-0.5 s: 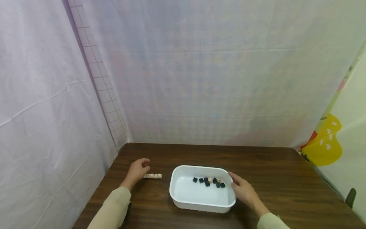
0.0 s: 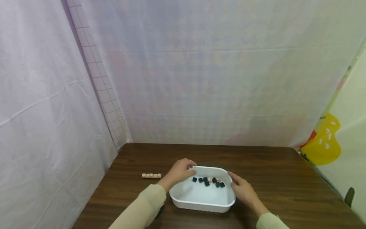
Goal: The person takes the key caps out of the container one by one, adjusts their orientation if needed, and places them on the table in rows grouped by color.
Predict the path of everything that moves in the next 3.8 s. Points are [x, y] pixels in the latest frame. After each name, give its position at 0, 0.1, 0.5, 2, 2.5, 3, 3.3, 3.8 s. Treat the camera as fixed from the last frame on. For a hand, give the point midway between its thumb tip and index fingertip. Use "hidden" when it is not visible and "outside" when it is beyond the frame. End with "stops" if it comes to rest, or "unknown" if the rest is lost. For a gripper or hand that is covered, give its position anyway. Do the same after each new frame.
pale pink key cap: [209, 179] [209, 179] [209, 179] [206, 177] [203, 174] [190, 166] [185, 164] [169, 160]
left hand: [200, 168] [207, 172] [213, 179] [212, 176] [208, 173] [196, 165] [191, 163] [177, 159]

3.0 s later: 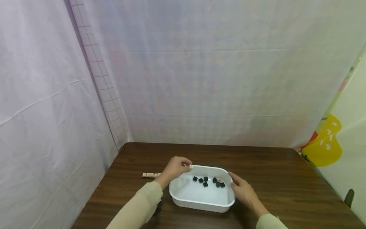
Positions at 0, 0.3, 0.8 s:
pale pink key cap: [191, 166] [185, 164] [170, 159]
left hand: [197, 165] [191, 163] [177, 159]

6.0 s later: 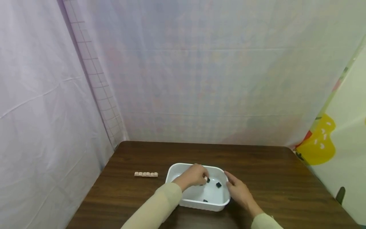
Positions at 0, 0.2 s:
pale pink key cap: [206, 179] [201, 170]
left hand: [211, 178] [208, 170]

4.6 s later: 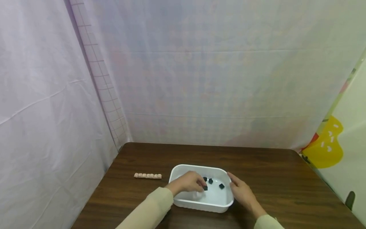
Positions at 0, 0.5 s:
black key cap: [205, 188] [170, 171]
left hand: [208, 186] [178, 170]

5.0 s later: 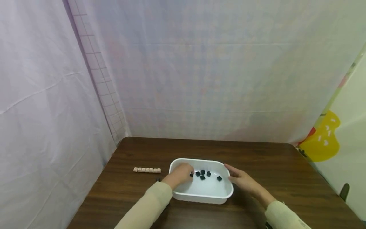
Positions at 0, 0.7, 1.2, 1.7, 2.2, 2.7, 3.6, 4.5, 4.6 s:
black key cap: [191, 175] [190, 173] [188, 172] [186, 171] [185, 167] [175, 165] [151, 179] [154, 181] [154, 181]
left hand: [198, 175] [196, 173] [195, 171] [193, 171] [191, 166] [181, 164] [157, 178] [161, 173] [166, 169]

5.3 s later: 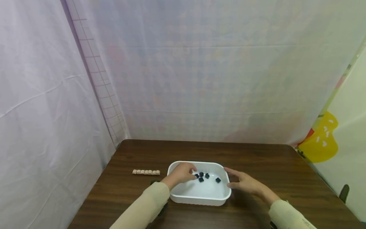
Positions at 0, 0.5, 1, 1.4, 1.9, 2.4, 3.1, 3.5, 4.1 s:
black key cap: [197, 176] [195, 179] [193, 180] [192, 179] [189, 174] [184, 170] [171, 165] [158, 168] [147, 179]
left hand: [201, 173] [199, 178] [199, 179] [198, 178] [196, 174] [190, 169] [177, 165] [165, 168] [154, 179]

